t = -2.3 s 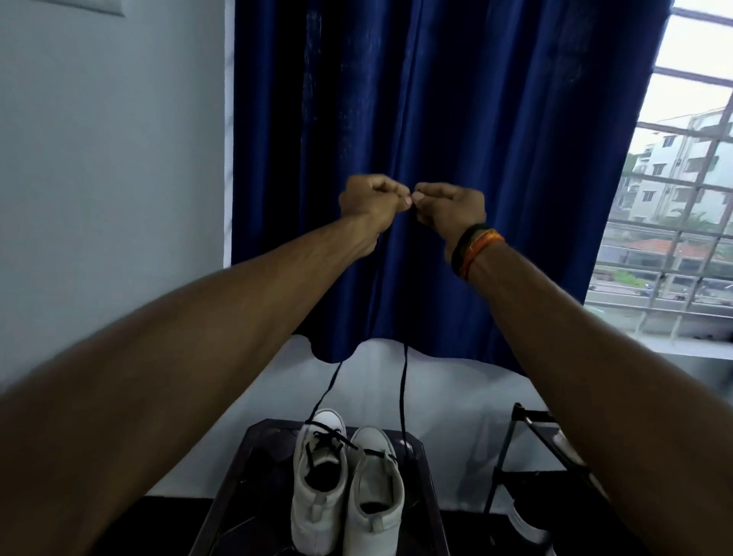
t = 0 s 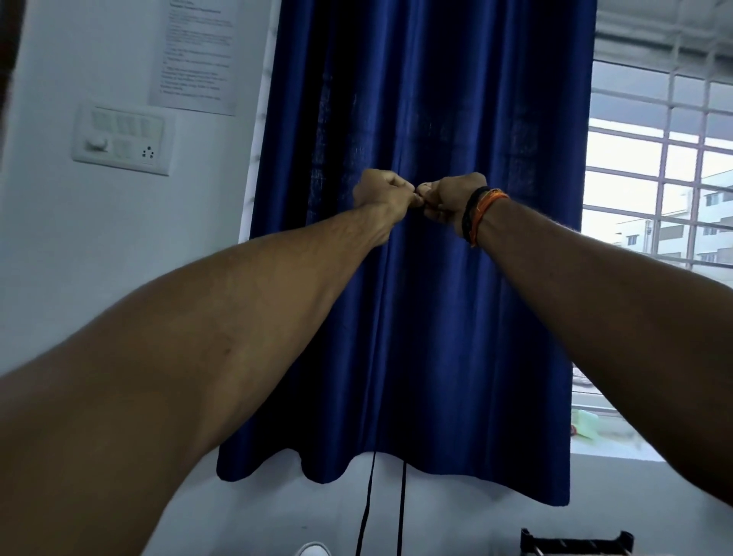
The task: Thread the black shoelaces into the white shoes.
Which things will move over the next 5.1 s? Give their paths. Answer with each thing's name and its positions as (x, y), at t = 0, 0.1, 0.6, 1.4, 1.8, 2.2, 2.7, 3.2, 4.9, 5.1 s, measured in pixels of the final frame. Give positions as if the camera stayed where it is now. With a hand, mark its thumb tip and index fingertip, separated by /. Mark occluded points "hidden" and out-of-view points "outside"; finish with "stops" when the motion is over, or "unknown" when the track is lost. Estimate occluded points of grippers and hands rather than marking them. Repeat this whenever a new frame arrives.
black shoelace: (402, 504) (401, 505) (397, 504) (391, 507) outside outside outside outside outside outside
left hand: (418, 203)/(415, 194) (418, 204)/(413, 198) (405, 208)/(405, 209) (394, 377)/(397, 380) (378, 465)/(384, 467) (338, 528)/(337, 530) outside outside outside outside
right hand: (426, 194)/(424, 194) (421, 195)/(420, 193) (410, 198)/(404, 200) (413, 354)/(406, 358) (393, 438)/(387, 441) (380, 547)/(373, 548) outside outside outside outside

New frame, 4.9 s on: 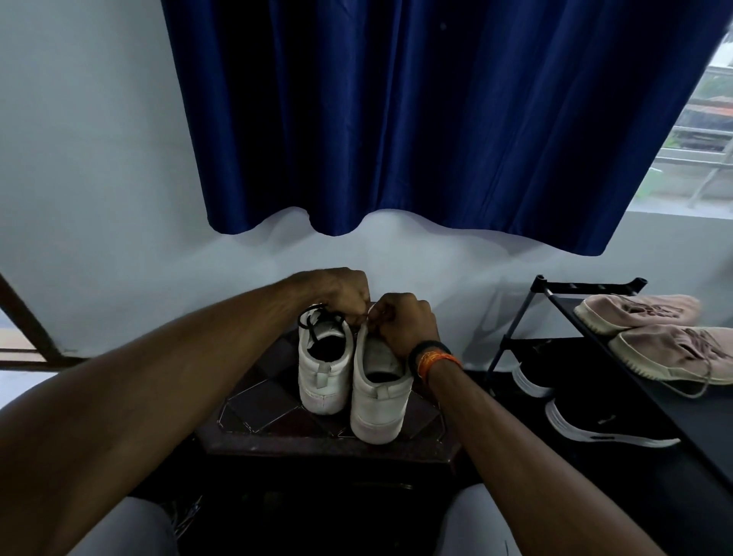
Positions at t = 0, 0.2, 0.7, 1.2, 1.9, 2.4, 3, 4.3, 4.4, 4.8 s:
black shoelace: (371, 310) (368, 315) (375, 310) (363, 316) (358, 306) (343, 304) (373, 308) (328, 299) (328, 300) (349, 316)
white sneaker with tied black lace: (325, 360) (325, 360) (325, 360) (325, 360) (325, 360) (325, 360) (325, 360) (283, 362) stops
left hand: (347, 318)/(351, 323) (345, 317)/(346, 315) (348, 311)/(350, 317) (345, 314)/(352, 320) (346, 279)/(347, 275) (337, 243)/(342, 243) (349, 320)/(354, 318) (347, 298)/(344, 297) (345, 299)/(342, 298) (344, 311)/(334, 308)
right hand: (381, 323)/(370, 319) (377, 329)/(371, 320) (398, 335)/(388, 321) (383, 334)/(357, 326) (365, 319)/(369, 332) (365, 326)/(363, 328) (371, 328)/(367, 325) (312, 340)/(319, 354) (309, 336)/(315, 350) (359, 328)/(376, 330)

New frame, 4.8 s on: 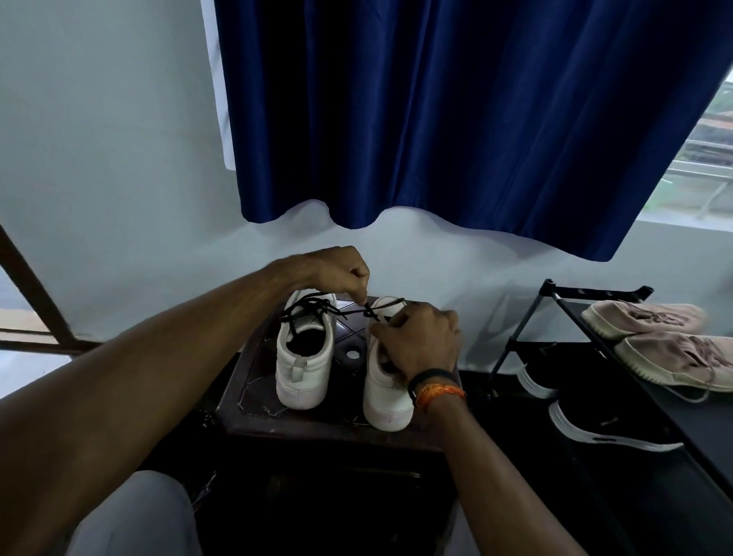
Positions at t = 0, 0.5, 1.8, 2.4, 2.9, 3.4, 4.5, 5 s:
black shoelace: (366, 308) (359, 276) (352, 277) (392, 313) (385, 314) (372, 311) (363, 308) (397, 245)
left hand: (362, 304)/(352, 300) (346, 239)/(348, 248) (318, 217)/(316, 231) (370, 326)/(373, 325) (365, 317)/(356, 319) (346, 291)/(333, 285) (366, 244)/(370, 248) (310, 140)/(324, 140)
right hand: (376, 320)/(392, 323) (375, 325)/(385, 328) (375, 327)/(388, 346) (406, 340)/(408, 335) (407, 344)/(403, 349) (418, 311)/(407, 305) (427, 266)/(407, 262) (448, 291)/(432, 287)

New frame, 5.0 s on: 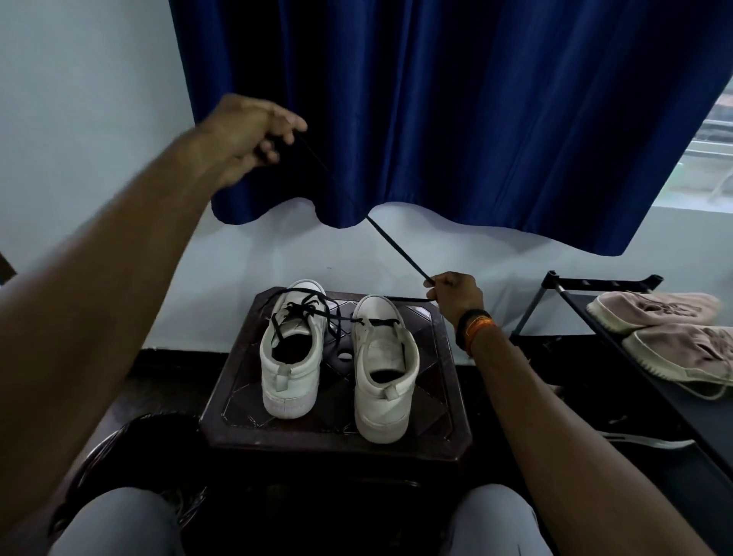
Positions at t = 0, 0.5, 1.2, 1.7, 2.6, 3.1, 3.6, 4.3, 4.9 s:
black shoelace: (387, 241) (357, 289) (392, 317) (398, 318) (399, 315) (400, 315) (399, 316) (402, 318) (414, 323)
left hand: (288, 130)/(302, 130) (382, 221)/(387, 220) (389, 325)/(393, 319) (392, 331)/(396, 320) (386, 324)/(385, 302) (385, 314)/(386, 295) (381, 313)/(388, 299) (383, 320)/(389, 307) (392, 337)/(386, 308)
right hand: (444, 287)/(426, 284) (391, 288)/(405, 297) (409, 326)/(411, 333) (417, 331)/(414, 334) (413, 332)/(403, 325) (409, 319)/(398, 316) (410, 333)/(399, 328) (410, 338)/(400, 328) (467, 327)/(466, 319)

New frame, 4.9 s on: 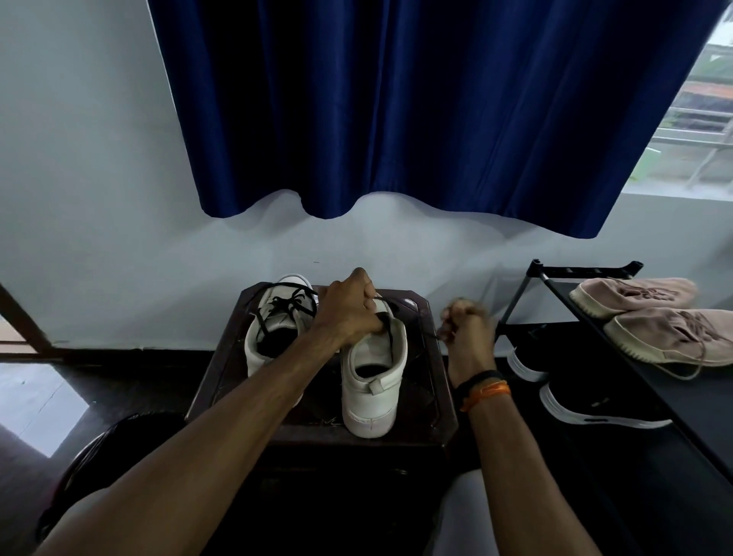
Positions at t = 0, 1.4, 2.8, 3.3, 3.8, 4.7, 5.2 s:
black shoelace: (401, 314) (395, 316) (382, 318) (374, 319) (371, 319) (375, 319) (374, 309)
white sneaker, partly laced: (372, 373) (371, 342) (373, 340) (374, 337) (370, 365) stops
left hand: (379, 328)/(372, 300) (404, 363)/(390, 312) (404, 364)/(394, 336) (405, 367)/(394, 332) (342, 271)/(342, 274) (339, 299)/(348, 301) (351, 271)/(361, 267)
right hand: (453, 316)/(451, 308) (453, 336)/(448, 332) (432, 340)/(423, 342) (389, 297)/(399, 316) (385, 304)/(397, 317) (392, 302)/(390, 308) (380, 297)/(389, 304)

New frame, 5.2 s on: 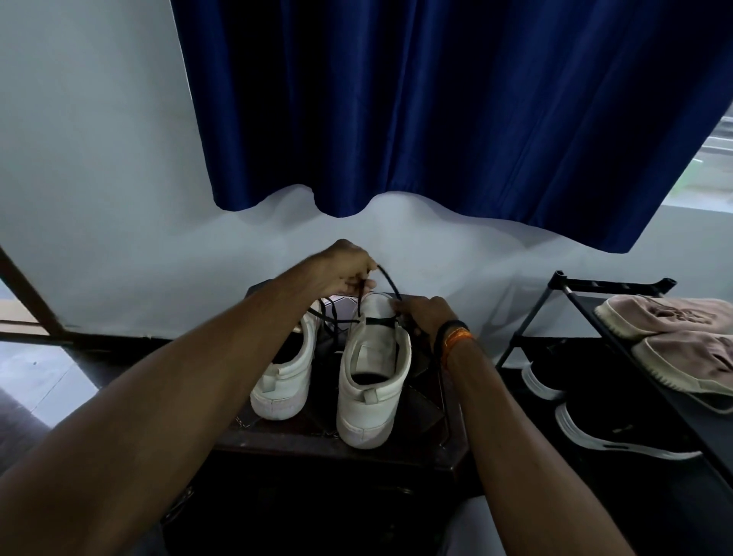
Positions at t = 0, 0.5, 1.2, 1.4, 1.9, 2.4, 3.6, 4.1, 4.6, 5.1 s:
black shoelace: (384, 315) (391, 310) (396, 323) (393, 320) (390, 321) (391, 323) (389, 324) (384, 324) (386, 324) (364, 319)
left hand: (362, 273)/(373, 270) (372, 300)/(378, 286) (386, 341)/(390, 304) (385, 340)/(384, 302) (387, 339)/(387, 284) (386, 337)/(383, 302) (373, 330)/(378, 305) (373, 312)/(373, 299) (371, 335)/(358, 332) (340, 326)/(348, 327)
right hand: (391, 303)/(400, 311) (407, 327)/(409, 331) (468, 350)/(459, 355) (446, 352)/(439, 339) (453, 351)/(446, 356) (421, 340)/(407, 335) (427, 334)/(431, 348) (452, 294)/(421, 296) (394, 295)/(388, 298) (376, 321)/(369, 321)

